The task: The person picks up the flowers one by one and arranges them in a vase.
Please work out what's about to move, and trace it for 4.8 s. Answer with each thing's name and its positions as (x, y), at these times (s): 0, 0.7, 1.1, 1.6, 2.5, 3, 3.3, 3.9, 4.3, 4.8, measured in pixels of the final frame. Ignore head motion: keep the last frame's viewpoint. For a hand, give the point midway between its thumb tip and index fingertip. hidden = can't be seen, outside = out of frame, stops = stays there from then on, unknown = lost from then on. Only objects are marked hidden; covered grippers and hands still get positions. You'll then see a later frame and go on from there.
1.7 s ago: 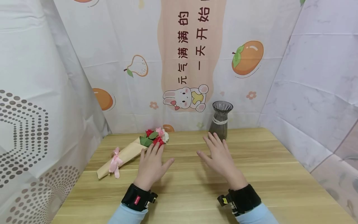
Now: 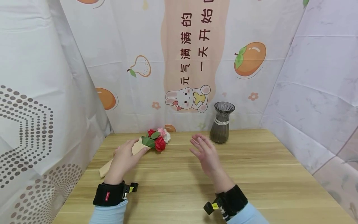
paper-wrapped rose bouquet: (140, 147) (140, 147) (140, 147) (140, 147) (136, 148) (136, 148) (137, 148) (141, 149) (147, 151) (155, 153)
pink ribbon: (117, 162) (117, 162) (117, 162) (117, 162) (115, 157) (116, 158) (117, 158) (121, 161) (128, 162) (135, 164)
left hand: (145, 144) (132, 144) (126, 147) (121, 152) (115, 162) (115, 163) (118, 164) (123, 167) (129, 168) (135, 169)
right hand: (200, 137) (189, 139) (178, 140) (169, 144) (155, 150) (156, 149) (158, 148) (168, 147) (179, 146) (187, 147)

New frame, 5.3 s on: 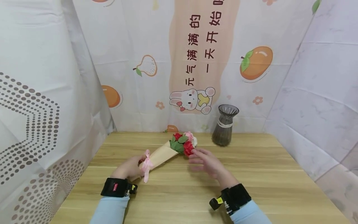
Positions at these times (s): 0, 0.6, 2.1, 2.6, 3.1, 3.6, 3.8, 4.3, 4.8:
paper-wrapped rose bouquet: (164, 154) (175, 157) (196, 166) stops
pink ribbon: (147, 165) (160, 170) (197, 177) stops
left hand: (148, 168) (160, 176) (195, 193) (194, 190) (187, 175) (186, 168) (186, 170) (187, 175) (189, 178)
right hand: (196, 151) (207, 154) (216, 160) (217, 157) (221, 154) (217, 167) (216, 172) (214, 184) (212, 190)

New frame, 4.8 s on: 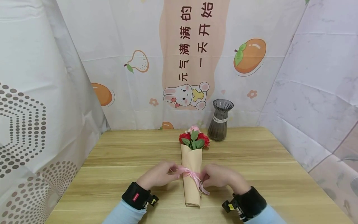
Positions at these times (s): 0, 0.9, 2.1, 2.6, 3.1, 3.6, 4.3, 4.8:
left hand: (184, 175) (186, 182) (183, 177) (182, 171) (184, 169) (183, 171) (183, 168) (177, 166)
right hand: (207, 186) (204, 187) (207, 175) (205, 168) (204, 167) (204, 167) (207, 166) (212, 165)

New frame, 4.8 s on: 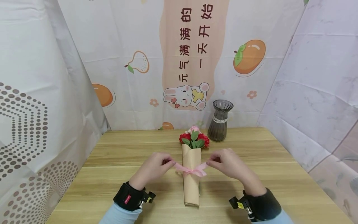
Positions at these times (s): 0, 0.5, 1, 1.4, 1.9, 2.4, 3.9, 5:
left hand: (178, 166) (174, 165) (171, 165) (170, 165) (168, 165) (167, 164) (157, 159) (148, 157)
right hand: (212, 165) (216, 165) (217, 164) (218, 165) (221, 165) (223, 164) (232, 163) (240, 162)

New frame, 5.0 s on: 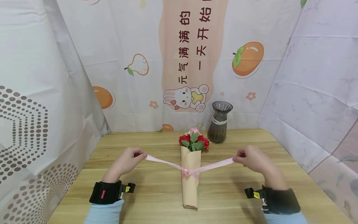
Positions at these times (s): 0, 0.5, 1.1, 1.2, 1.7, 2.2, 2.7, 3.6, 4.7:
left hand: (148, 158) (143, 157) (137, 158) (136, 159) (134, 162) (135, 157) (146, 157) (173, 171) (187, 181)
right hand: (240, 162) (244, 162) (251, 166) (252, 167) (253, 169) (245, 156) (234, 154) (211, 166) (199, 179)

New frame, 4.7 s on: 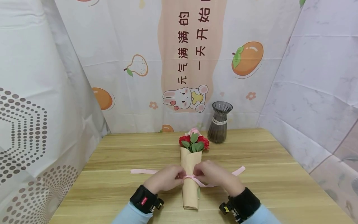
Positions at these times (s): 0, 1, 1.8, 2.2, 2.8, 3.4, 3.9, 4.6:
left hand: (188, 182) (188, 182) (189, 182) (189, 181) (187, 180) (186, 179) (181, 178) (177, 171)
right hand: (199, 179) (200, 177) (198, 178) (198, 177) (199, 173) (202, 175) (206, 175) (214, 168)

